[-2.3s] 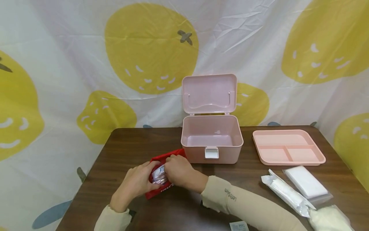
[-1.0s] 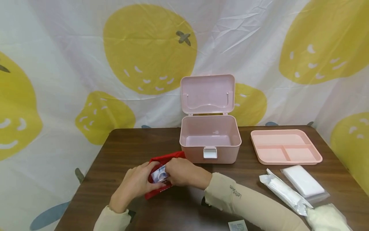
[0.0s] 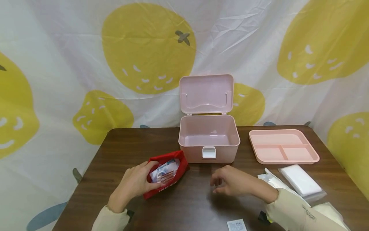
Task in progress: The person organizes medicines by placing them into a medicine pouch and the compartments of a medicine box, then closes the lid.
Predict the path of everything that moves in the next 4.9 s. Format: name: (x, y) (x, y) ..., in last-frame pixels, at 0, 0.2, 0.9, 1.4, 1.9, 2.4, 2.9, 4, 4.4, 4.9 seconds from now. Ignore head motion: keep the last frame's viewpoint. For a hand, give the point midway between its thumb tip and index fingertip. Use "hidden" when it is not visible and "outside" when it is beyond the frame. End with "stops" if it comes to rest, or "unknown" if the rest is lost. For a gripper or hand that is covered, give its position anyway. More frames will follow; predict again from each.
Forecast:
white wipe sachet with blue label: hidden hidden hidden (231, 222) (223, 204) (226, 198) (222, 191) (176, 165) (170, 167) (168, 169)
white wipe sachet with grey print: (236, 226) (236, 226) (236, 226) (229, 209) (232, 210) (230, 201) stops
right hand: (214, 186) (220, 195) (234, 218) (228, 208) (224, 201) (225, 190) (224, 184) (182, 160) (176, 160) (175, 161)

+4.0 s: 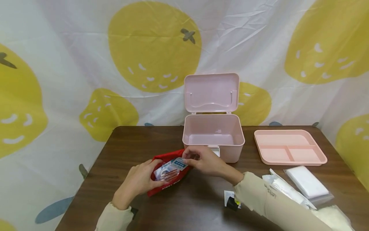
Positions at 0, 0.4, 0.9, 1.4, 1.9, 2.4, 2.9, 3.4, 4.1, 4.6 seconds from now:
white wipe sachet with blue label: (179, 164) (174, 165) (171, 167) (171, 167) (171, 167) (171, 167) hidden hidden hidden hidden
right hand: (185, 159) (179, 158) (178, 159) (178, 161) (178, 162) (179, 161) (191, 159) (215, 169) (230, 192) (231, 199)

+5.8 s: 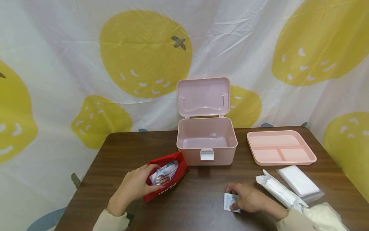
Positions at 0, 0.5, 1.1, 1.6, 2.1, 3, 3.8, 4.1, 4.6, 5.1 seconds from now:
white wipe sachet with grey print: (231, 202) (232, 201) (222, 194) (196, 172) (170, 168) (167, 173) (165, 174) hidden hidden hidden
left hand: (165, 173) (165, 173) (165, 174) (165, 175) (165, 175) (165, 175) (166, 174) (165, 174) (157, 178) (157, 187)
right hand: (228, 199) (228, 197) (220, 187) (198, 166) (176, 160) (173, 167) (172, 172) (172, 173) (172, 174) (157, 184)

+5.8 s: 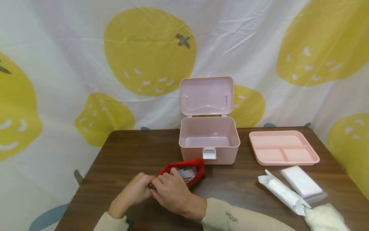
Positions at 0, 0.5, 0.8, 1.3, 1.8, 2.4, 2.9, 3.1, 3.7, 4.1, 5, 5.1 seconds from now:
red first aid pouch: (182, 173) (189, 172) (191, 171) (190, 171) (190, 170) (189, 170) (190, 170) (190, 170) (189, 175) stops
left hand: (160, 184) (166, 181) (168, 180) (175, 177) (176, 181) (178, 182) (179, 182) (179, 182) (178, 182) stops
right hand: (157, 182) (164, 181) (168, 180) (175, 184) (180, 181) (184, 179) (188, 179) (188, 180) (195, 174) (196, 175) (203, 172) (204, 172)

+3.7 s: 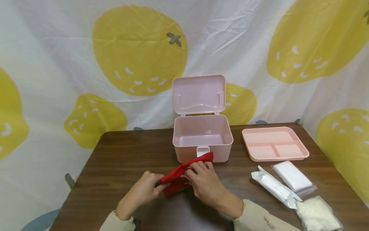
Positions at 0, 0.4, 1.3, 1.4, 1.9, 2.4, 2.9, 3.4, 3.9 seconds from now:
red first aid pouch: (183, 175) (184, 175) (185, 175) (185, 175) (185, 177) (185, 176) (185, 174) (186, 173) (191, 163)
left hand: (172, 182) (172, 181) (171, 181) (171, 181) (167, 182) (167, 180) (169, 176) (168, 173) (171, 160)
right hand: (190, 173) (191, 174) (197, 171) (198, 170) (211, 164) (217, 162) (218, 165) (212, 164) (220, 156)

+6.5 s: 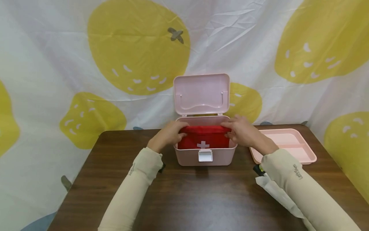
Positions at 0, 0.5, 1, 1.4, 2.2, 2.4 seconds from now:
red first aid pouch: (204, 138) (204, 140) (204, 139) (204, 140) (212, 142) (212, 142)
left hand: (190, 132) (190, 136) (196, 134) (196, 134) (204, 131) (209, 135)
right hand: (223, 129) (222, 133) (220, 134) (218, 135) (224, 130) (236, 130)

